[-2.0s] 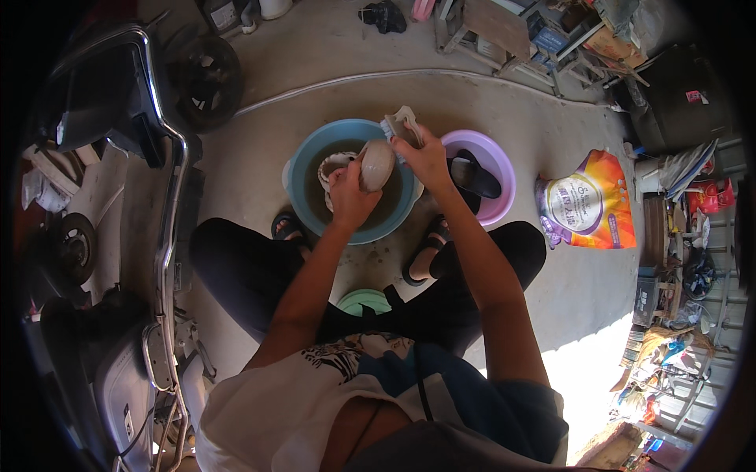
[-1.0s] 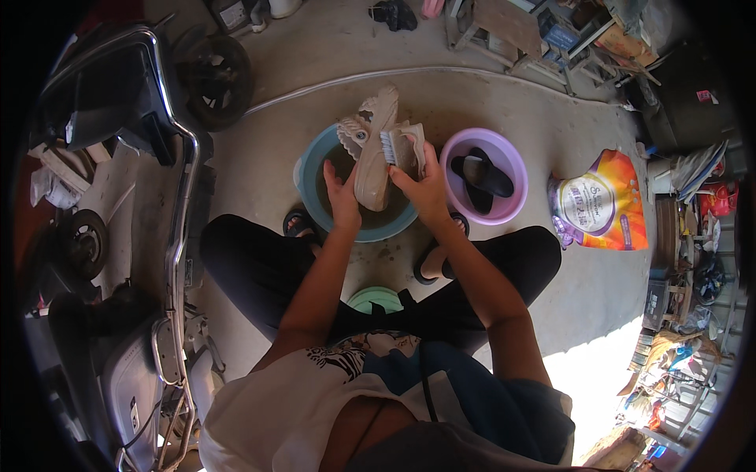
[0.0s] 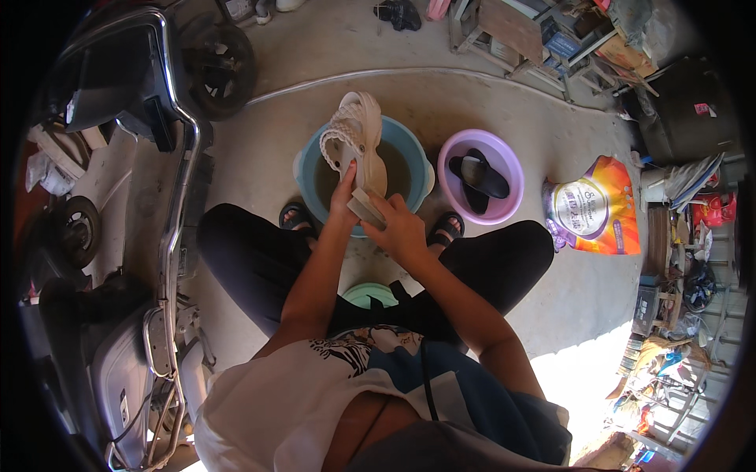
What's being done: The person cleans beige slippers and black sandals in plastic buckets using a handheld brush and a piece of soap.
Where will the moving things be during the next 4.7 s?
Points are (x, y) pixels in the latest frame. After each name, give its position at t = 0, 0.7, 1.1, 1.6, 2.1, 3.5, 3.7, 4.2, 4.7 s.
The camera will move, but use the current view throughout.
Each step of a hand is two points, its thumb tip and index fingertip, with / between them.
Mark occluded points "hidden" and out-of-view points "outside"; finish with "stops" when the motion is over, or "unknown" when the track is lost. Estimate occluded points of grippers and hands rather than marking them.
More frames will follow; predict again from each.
beige braided slipper: (360, 147) (369, 155) (370, 161) (374, 168) (376, 175) (367, 159) (391, 167) (389, 165) (397, 171)
handheld scrub brush: (367, 210) (382, 169) (387, 183) (385, 172) (388, 160) (396, 164) (447, 115) (434, 114) (431, 122)
left hand: (351, 165)/(365, 159) (361, 178)/(376, 173) (359, 182)/(381, 180) (364, 191)/(383, 191) (365, 194)/(386, 195) (357, 179)/(371, 174) (374, 186)/(380, 182) (380, 183)/(369, 164) (368, 178)/(368, 174)
right hand: (364, 223)/(376, 194) (373, 183)/(391, 160) (381, 199)/(396, 171) (382, 188)/(391, 158) (383, 188)/(391, 158) (385, 175)/(401, 152) (427, 125)/(444, 116) (424, 133)/(443, 105) (416, 135)/(440, 119)

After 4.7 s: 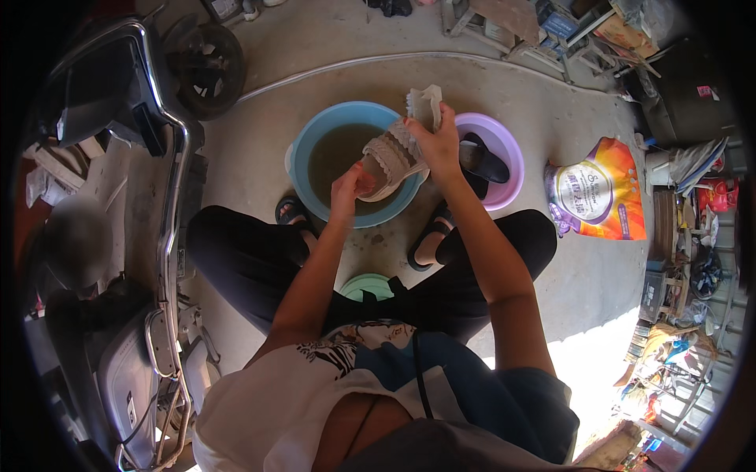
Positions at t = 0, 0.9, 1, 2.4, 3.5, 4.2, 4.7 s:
beige braided slipper: (392, 160) (343, 166) (340, 168) (352, 167) (347, 170) (376, 146) (364, 141)
handheld scrub brush: (424, 109) (394, 134) (394, 129) (446, 101) (447, 99) (447, 86) (425, 96)
left hand: (361, 168)/(363, 164) (358, 164)/(358, 156) (356, 163)/(356, 155) (372, 152)/(373, 158) (371, 155)/(363, 159) (351, 138)/(367, 135) (340, 130)/(365, 124)
right hand: (408, 123)/(433, 105) (386, 154)/(401, 124) (390, 150)/(403, 123) (439, 118)/(455, 89) (444, 119)/(455, 89) (440, 106)/(456, 77) (418, 118)/(434, 88)

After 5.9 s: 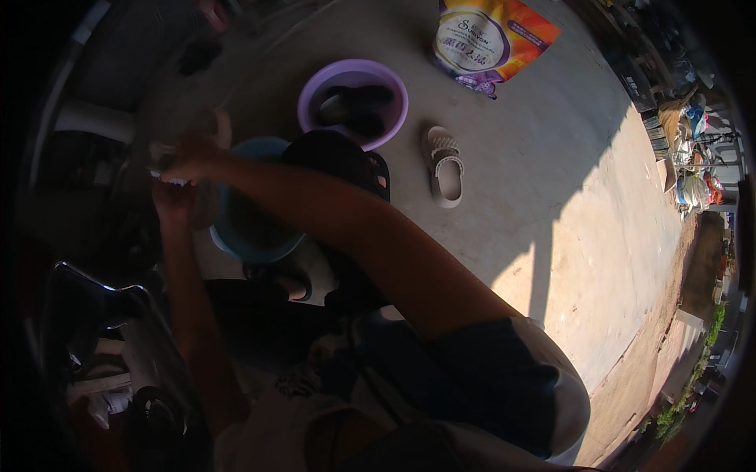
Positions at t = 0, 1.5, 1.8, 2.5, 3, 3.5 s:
beige braided slipper: (206, 165) (263, 57) (501, 99) (479, 153) (477, 159) hidden
handheld scrub brush: (169, 169) hidden (539, 116) (491, 179) (446, 180) hidden
left hand: (163, 170)/(172, 159) (170, 164)/(180, 159) (184, 169)/(192, 163) (185, 205)/(193, 199) (182, 230)/(190, 219) (172, 189)/(176, 183)
right hand: (163, 185)/(178, 167) (277, 27)/(284, 29) (522, 104)/(520, 109) (483, 168)/(482, 180) (439, 191)/(462, 182) (384, 90)/(385, 75)

